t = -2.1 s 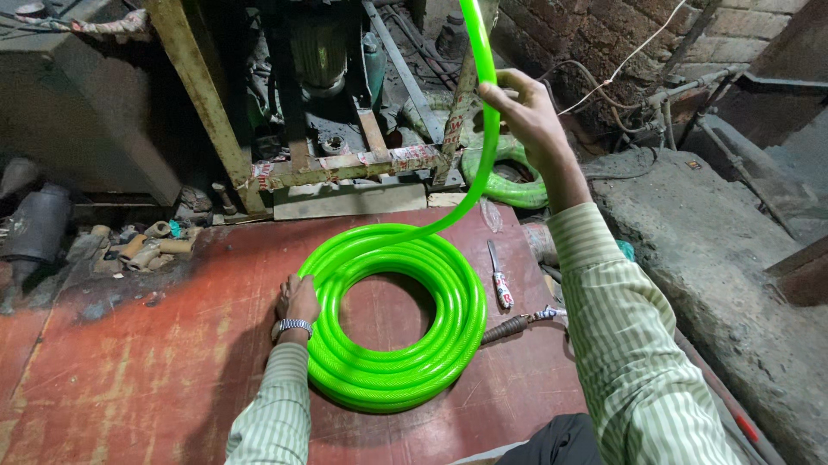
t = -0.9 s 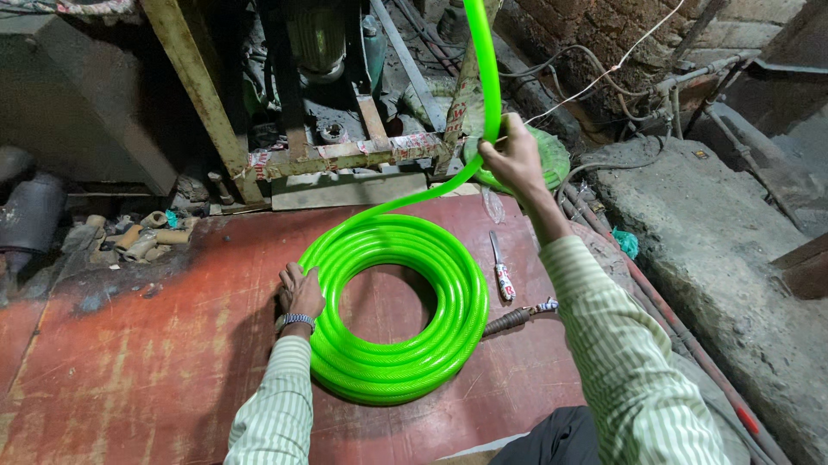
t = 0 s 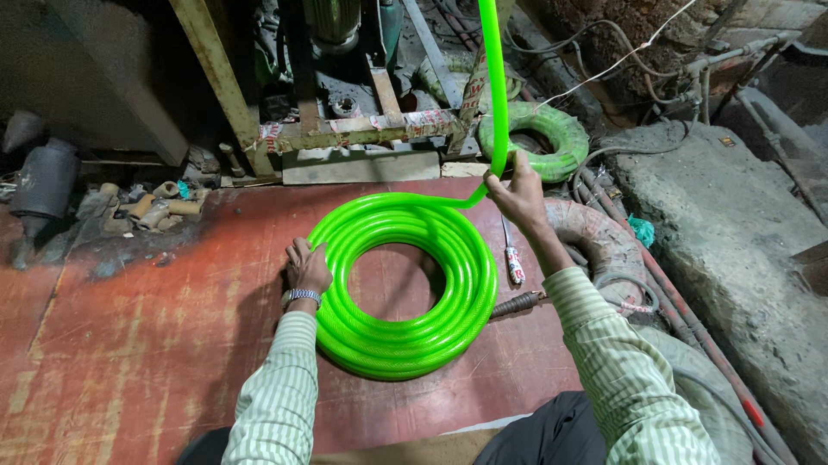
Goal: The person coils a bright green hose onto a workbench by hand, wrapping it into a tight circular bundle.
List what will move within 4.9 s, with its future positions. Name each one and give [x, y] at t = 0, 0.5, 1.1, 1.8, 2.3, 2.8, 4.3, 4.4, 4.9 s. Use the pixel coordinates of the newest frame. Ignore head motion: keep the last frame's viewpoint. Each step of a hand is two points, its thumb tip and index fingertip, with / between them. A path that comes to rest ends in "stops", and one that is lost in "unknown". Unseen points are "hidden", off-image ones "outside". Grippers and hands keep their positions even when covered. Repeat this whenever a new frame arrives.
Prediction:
left hand: [318, 267]/[326, 246] [321, 296]/[319, 271] [329, 304]/[321, 275] [322, 276]/[324, 251] [364, 226]/[359, 214] [454, 133]/[431, 114] [343, 213]/[334, 202] [345, 217]/[331, 206] [349, 239]/[344, 225]
right hand: [488, 173]/[499, 163] [480, 205]/[491, 193] [471, 227]/[482, 213] [476, 251]/[487, 236] [462, 270]/[469, 249] [451, 285]/[455, 267] [461, 257]/[478, 248] [460, 259]/[479, 251] [462, 264]/[480, 256]

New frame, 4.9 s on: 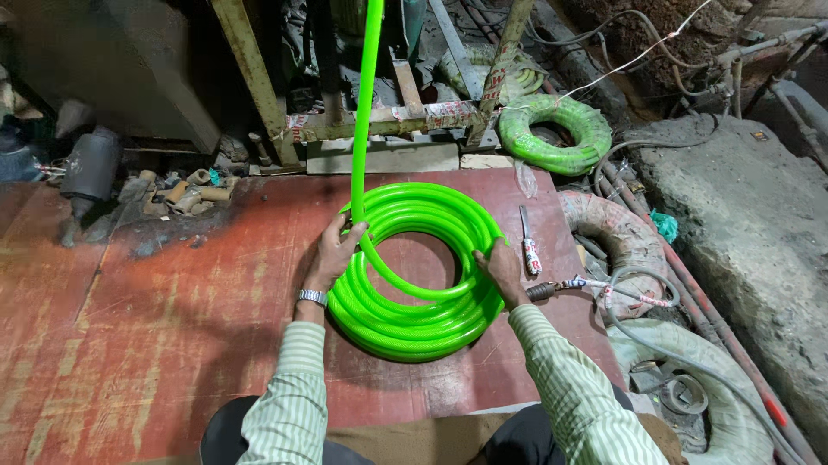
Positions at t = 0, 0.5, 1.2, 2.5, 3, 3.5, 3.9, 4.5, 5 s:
left hand: [366, 224]/[362, 210] [367, 236]/[364, 225] [360, 250]/[358, 243] [352, 242]/[351, 254] [343, 235]/[331, 225] [341, 236]/[323, 223] [344, 242]/[331, 222] [356, 247]/[363, 221] [366, 251]/[378, 226]
right hand: [476, 252]/[495, 246] [483, 254]/[496, 245] [485, 253]/[495, 242] [442, 314]/[434, 295] [450, 315]/[452, 309] [455, 327]/[453, 318] [415, 330]/[410, 318] [406, 326]/[407, 319] [490, 132]/[479, 139]

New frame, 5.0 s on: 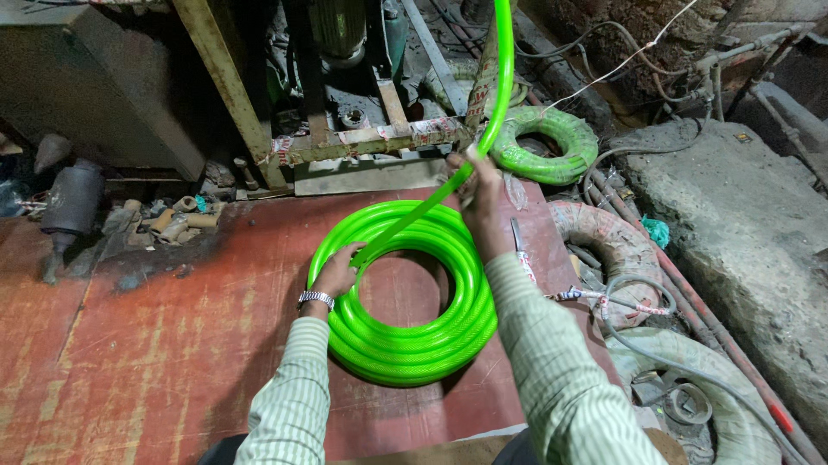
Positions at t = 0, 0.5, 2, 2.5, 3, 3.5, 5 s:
left hand: [354, 270]/[365, 243] [335, 276]/[341, 248] [338, 284]/[343, 261] [341, 302]/[336, 271] [348, 308]/[336, 273] [376, 257]/[367, 235] [364, 175]/[369, 177]
right hand: [469, 147]/[459, 154] [516, 10]/outside [458, 162]/[469, 147] [465, 189]/[474, 176] [465, 211]/[472, 196] [453, 232]/[466, 214] [446, 271]/[442, 251]

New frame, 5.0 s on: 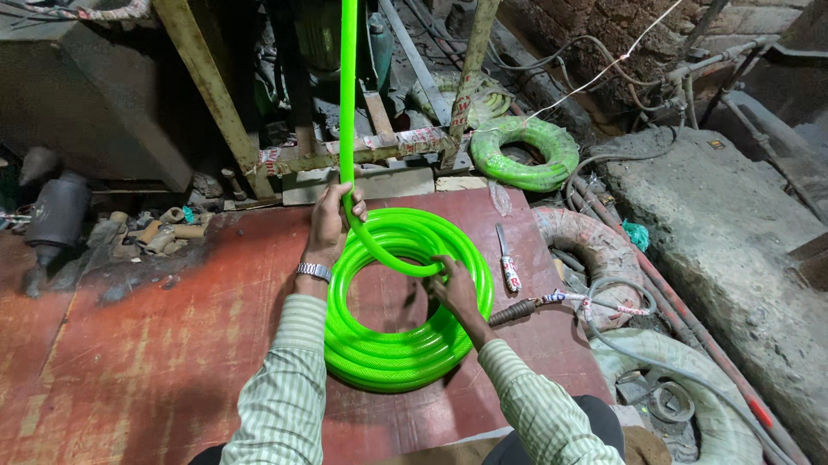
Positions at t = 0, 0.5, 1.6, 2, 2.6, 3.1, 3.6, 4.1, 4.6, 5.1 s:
left hand: [353, 182]/[358, 184] [361, 196]/[372, 205] [358, 244]/[354, 242] [361, 256]/[357, 259] [364, 267]/[357, 267] [356, 276]/[353, 273] [361, 284]/[358, 283] [371, 288]/[354, 291] [334, 260]/[322, 240] [333, 274]/[327, 256]
right hand: [436, 277]/[432, 257] [450, 267]/[445, 259] [450, 271]/[465, 261] [453, 267]/[464, 254] [452, 272]/[462, 259] [455, 271]/[464, 259] [460, 279]/[461, 262] [415, 332]/[411, 320] [421, 341]/[418, 333] [397, 343]/[391, 332]

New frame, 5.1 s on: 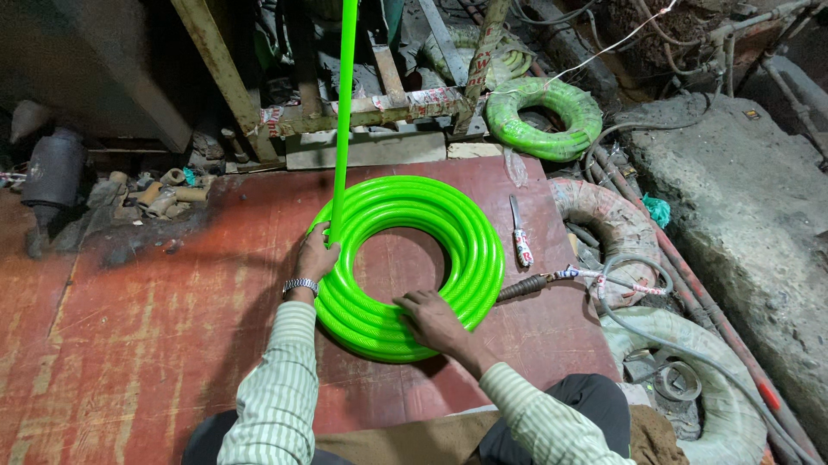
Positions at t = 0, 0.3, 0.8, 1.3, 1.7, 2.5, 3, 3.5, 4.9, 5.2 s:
bright green hose: [405, 212] [404, 211] [402, 211] [394, 211] [387, 212] [391, 213] stops
left hand: [335, 243]/[329, 224] [337, 242]/[328, 224] [338, 241]/[328, 217] [348, 243]/[360, 223] [339, 244]/[350, 223] [340, 251]/[353, 232] [341, 250]/[350, 234] [340, 250]/[348, 233] [344, 284]/[335, 257] [344, 278]/[330, 250]
right hand: [401, 316]/[394, 305] [396, 320]/[392, 314] [369, 316]/[366, 302] [373, 283]/[369, 266] [450, 92]/[444, 102] [436, 106]/[444, 96] [455, 138]/[467, 124] [453, 164]/[464, 153] [461, 214]/[473, 206] [461, 225]/[474, 217]

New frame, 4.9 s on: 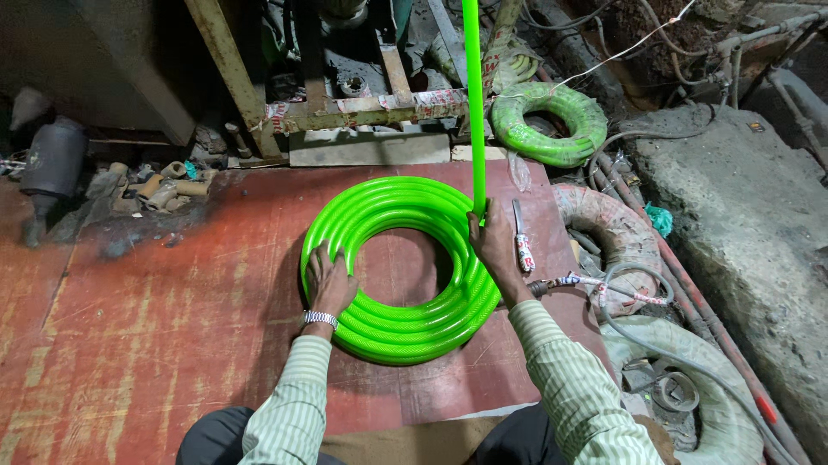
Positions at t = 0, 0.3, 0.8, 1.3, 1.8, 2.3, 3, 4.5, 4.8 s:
left hand: [349, 279]/[341, 251] [349, 273]/[336, 244] [372, 314]/[384, 304] [376, 309]/[379, 307] [428, 167]/[408, 150] [399, 146]/[398, 143] [355, 184]/[356, 178] [331, 228]/[331, 219] [333, 232]/[334, 225]
right hand: [470, 212]/[482, 204] [469, 223]/[482, 216] [469, 237]/[485, 227] [464, 248]/[477, 238] [464, 259]/[467, 245] [466, 260]/[464, 245] [476, 235]/[481, 227] [457, 245]/[469, 236] [457, 244]/[467, 233]

